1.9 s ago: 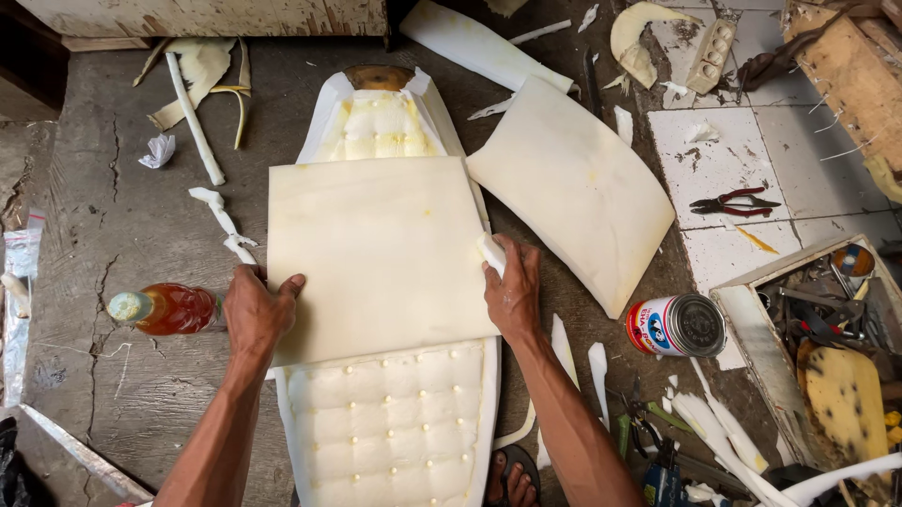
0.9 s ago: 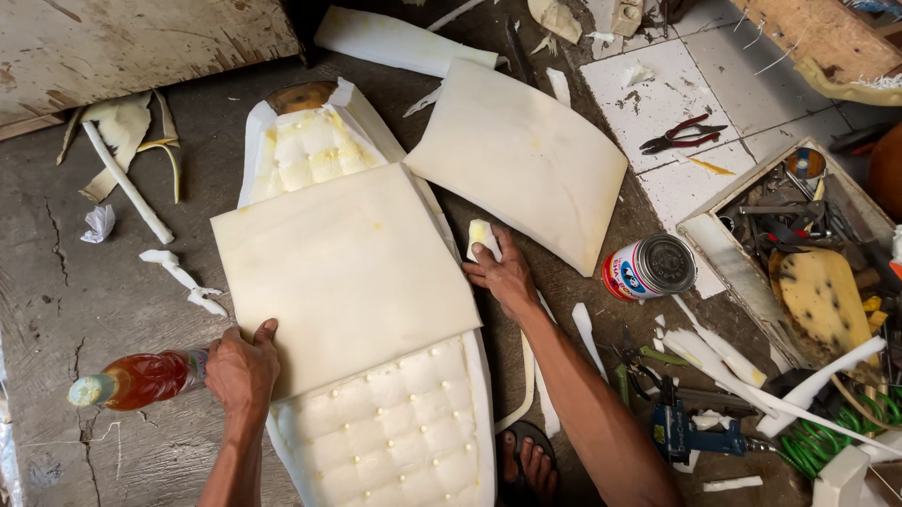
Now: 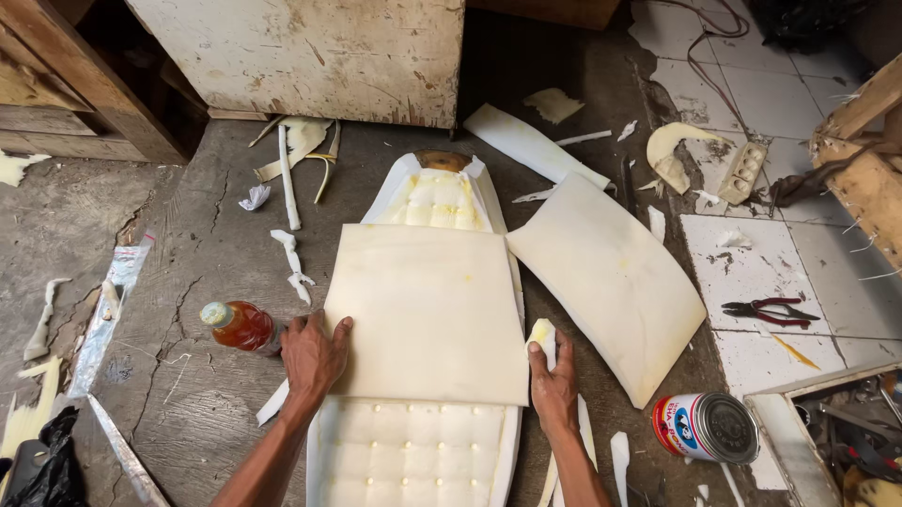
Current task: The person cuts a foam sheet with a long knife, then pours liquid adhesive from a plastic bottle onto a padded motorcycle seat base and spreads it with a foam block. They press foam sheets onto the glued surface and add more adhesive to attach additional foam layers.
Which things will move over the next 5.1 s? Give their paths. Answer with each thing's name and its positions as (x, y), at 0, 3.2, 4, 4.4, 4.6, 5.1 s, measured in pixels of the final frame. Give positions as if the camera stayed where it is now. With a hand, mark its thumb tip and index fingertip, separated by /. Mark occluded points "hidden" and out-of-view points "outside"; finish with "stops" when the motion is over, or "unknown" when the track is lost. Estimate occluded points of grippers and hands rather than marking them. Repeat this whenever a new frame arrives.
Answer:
square cream foam sheet: (427, 315) (411, 420) stops
small foam applicator block: (543, 342) (867, 286) (577, 317) (564, 389) (564, 413) (516, 355)
plastic bottle of amber adhesive: (242, 325) (242, 325) (242, 325) (242, 325) (242, 325) (257, 308)
long tapered white foam strip: (533, 146) (689, 125) (426, 331) (508, 362) (508, 389) (423, 396)
left hand: (357, 310)/(322, 300) (310, 370)/(315, 361) (377, 412)/(392, 396) (407, 444)/(420, 411) (284, 394)/(288, 386) (296, 303)/(250, 276)
right hand: (530, 343)/(548, 330) (871, 301)/(871, 256) (582, 318)/(559, 279) (576, 397)/(564, 364) (575, 412)/(550, 385) (501, 358)/(507, 333)

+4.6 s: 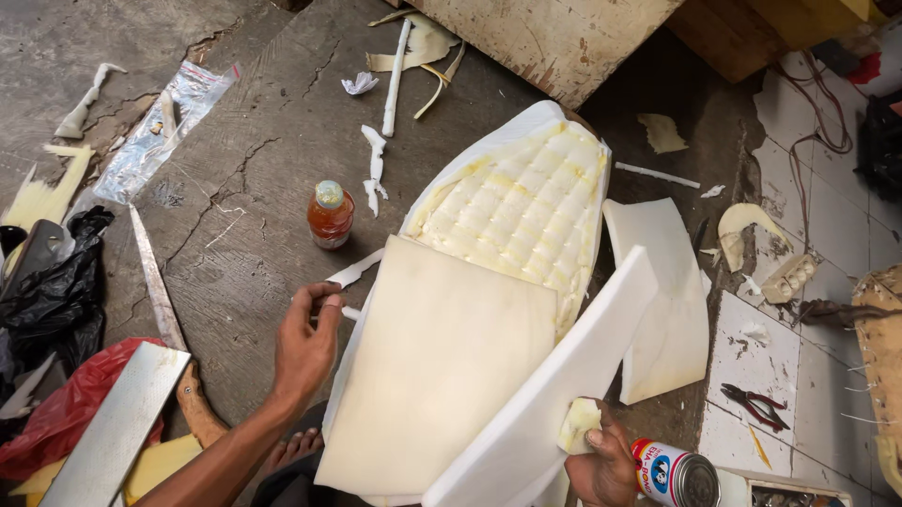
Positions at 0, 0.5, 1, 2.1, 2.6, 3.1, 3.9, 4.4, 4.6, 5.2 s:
square cream foam sheet: (440, 369) (440, 369) (440, 369) (440, 369) (441, 341) (589, 301) (517, 336) (518, 341) (513, 336) (522, 339)
small foam applicator block: (579, 425) (570, 360) (506, 317) (640, 408) (543, 392) (678, 409) (756, 304) (724, 330) (754, 314) (710, 347)
plastic bottle of amber adhesive: (330, 215) (351, 204) (369, 302) (299, 238) stops
long tapered white foam strip: (552, 387) (645, 439) stops
left hand: (338, 299)/(335, 290) (383, 216)/(351, 167) (425, 320)/(424, 277) (345, 233)/(279, 182) (405, 433)/(402, 347) (513, 430)/(564, 356) (470, 430)/(505, 402) (478, 435)/(513, 411) (468, 438)/(506, 409) (487, 434)/(522, 408)
right hand: (593, 431)/(573, 395) (559, 357)/(565, 335) (491, 326)/(505, 285) (655, 420)/(640, 386) (557, 402)/(550, 372) (690, 427)/(681, 387) (738, 305)/(758, 280) (717, 331)/(720, 305) (739, 319)/(748, 296) (694, 350)/(697, 324)

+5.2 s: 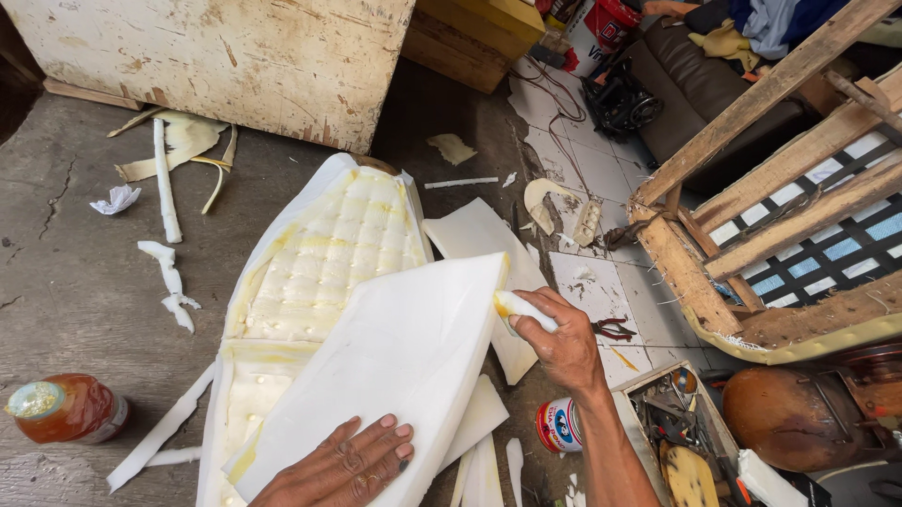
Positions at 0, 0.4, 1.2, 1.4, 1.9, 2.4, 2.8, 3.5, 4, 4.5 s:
small foam applicator block: (524, 311) (513, 363) (522, 338) (516, 361) (524, 343) (514, 399) (480, 492) (494, 418) (461, 505) (531, 311)
left hand: (380, 493)/(404, 447) (380, 494)/(407, 444) (386, 500)/(414, 450) (393, 496)/(418, 445) (397, 490)/(419, 438) (402, 501)/(422, 430) outside/(429, 421) outside/(432, 424) outside/(416, 421) (370, 466)/(392, 420)
right hand: (514, 320)/(510, 297) (505, 364)/(490, 339) (513, 348)/(506, 327) (508, 376)/(497, 351) (515, 351)/(515, 325) (492, 412)/(488, 379) (471, 496)/(459, 463) (488, 436)/(471, 401) (470, 486)/(451, 443) (519, 336)/(519, 305)

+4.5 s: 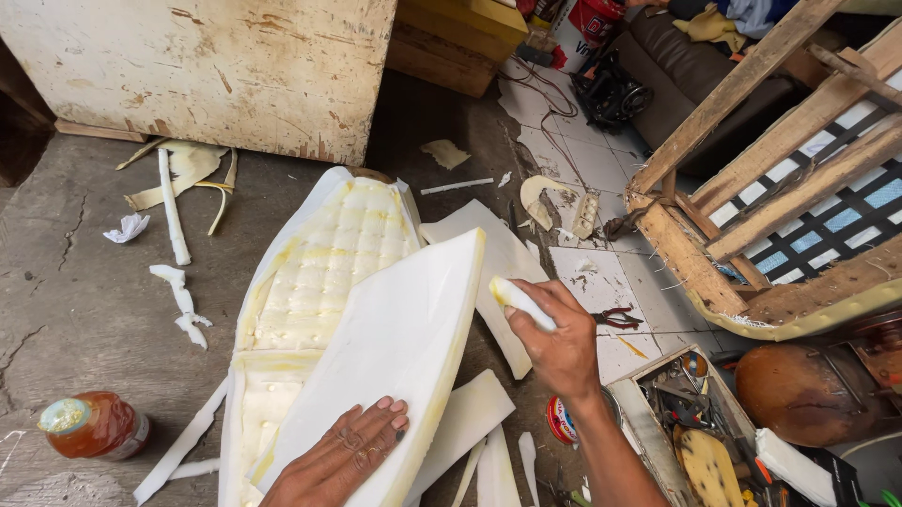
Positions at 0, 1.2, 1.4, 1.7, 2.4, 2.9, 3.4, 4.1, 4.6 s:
square cream foam sheet: (388, 369) (391, 363) (391, 364) (389, 361) (389, 363) (394, 369) (389, 339) (311, 274) (311, 274)
small foam applicator block: (521, 303) (528, 264) (516, 243) (510, 258) (501, 281) (514, 297) (515, 359) (516, 433) (429, 441)
plastic bottle of amber adhesive: (93, 425) (93, 425) (93, 425) (93, 425) (93, 425) (93, 425) (93, 425) (93, 425) (248, 438)
left hand: (376, 461)/(396, 417) (389, 468)/(406, 418) (389, 470)/(405, 418) (393, 475)/(406, 419) (393, 465)/(410, 414) (396, 478)/(411, 414) (352, 449)/(368, 396) (150, 447)/(33, 467) (259, 448)/(234, 401)
right hand: (511, 327)/(510, 298) (524, 279)/(522, 252) (512, 254)/(510, 226) (507, 261)/(501, 235) (500, 289)/(493, 262) (507, 309)/(507, 277) (436, 486)/(430, 467) (516, 441)/(520, 413) (414, 454)/(414, 415)

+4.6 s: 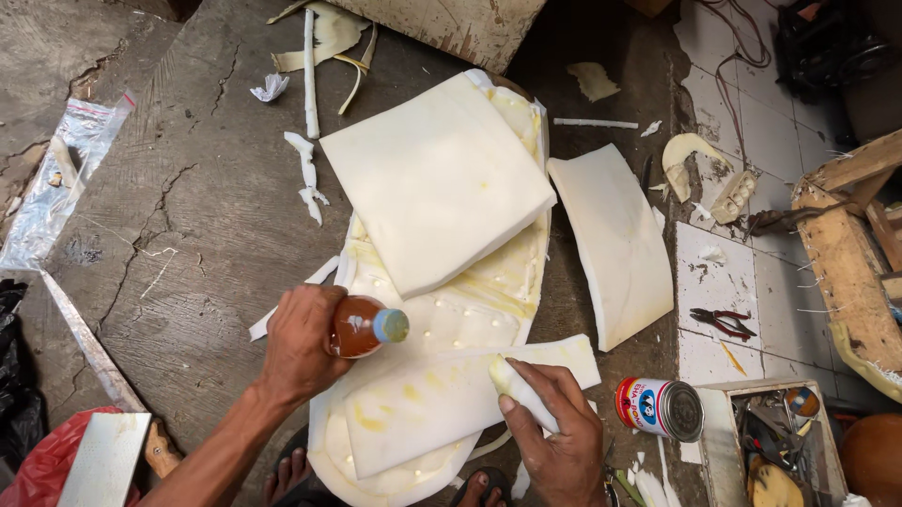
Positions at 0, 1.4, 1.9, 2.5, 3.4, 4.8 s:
small foam applicator block: (523, 393) (681, 385) (841, 481) (639, 406) (590, 350) (549, 489)
plastic bottle of amber adhesive: (352, 327) (255, 266) (262, 255) stops
long tapered white foam strip: (465, 400) (465, 400) (465, 400) (477, 402) (486, 390) (502, 298)
left hand: (357, 337)/(346, 289) (302, 258)/(245, 224) (302, 279)/(209, 242) (472, 402)/(448, 375) (461, 383)/(461, 349) (486, 266)/(459, 235)
right hand: (505, 400)/(514, 362) (695, 389)/(681, 365) (851, 492)/(847, 475) (633, 414)/(643, 388) (577, 352)/(585, 328) (536, 491)/(546, 467)

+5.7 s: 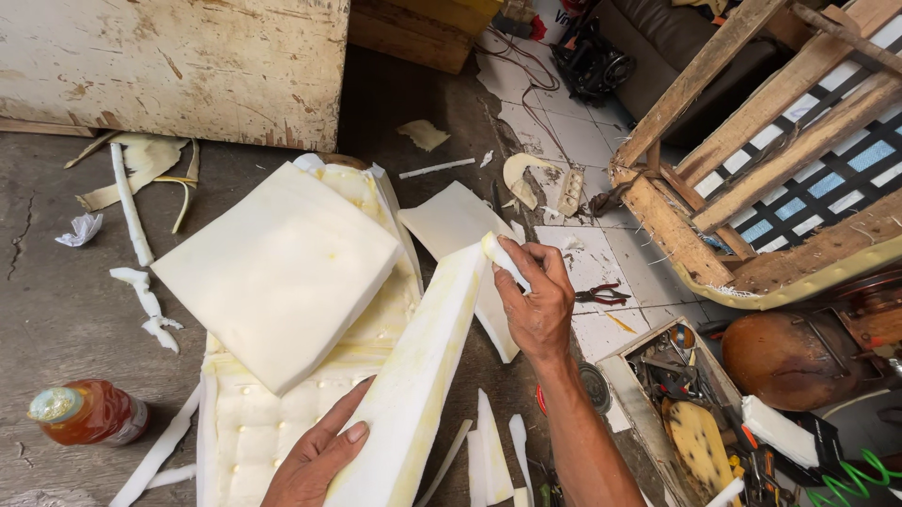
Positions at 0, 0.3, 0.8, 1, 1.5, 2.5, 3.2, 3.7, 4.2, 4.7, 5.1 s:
small foam applicator block: (505, 261) (518, 262) (505, 265) (515, 262) (482, 277) (455, 342) (185, 353) (111, 360) (109, 365) (297, 313) (418, 305)
plastic bottle of amber adhesive: (87, 413) (87, 413) (87, 413) (87, 413) (87, 413) (87, 413) (87, 393) (81, 399) (87, 398) (93, 406) (93, 406)
long tapered white foam strip: (416, 383) (407, 385) (412, 376) (409, 377) (405, 383) (336, 361) (264, 362) (264, 362) (264, 362) (264, 362) (307, 357)
left hand: (362, 425)/(377, 387) (356, 418)/(370, 384) (352, 426)/(369, 386) (355, 427)/(371, 384) (347, 429)/(361, 390) (316, 367)/(300, 336) (144, 373)/(54, 363) (123, 375)/(55, 363) (125, 375)/(54, 362) (153, 394)/(14, 398) (311, 355)/(255, 328)
right hand: (497, 275)/(504, 243) (503, 274)/(508, 242) (491, 281)/(498, 248) (500, 274)/(510, 241) (480, 285)/(481, 251) (447, 351)/(438, 321) (196, 367)/(169, 341) (123, 371)/(92, 344) (127, 378)/(96, 350) (302, 313)/(282, 305) (420, 308)/(415, 293)

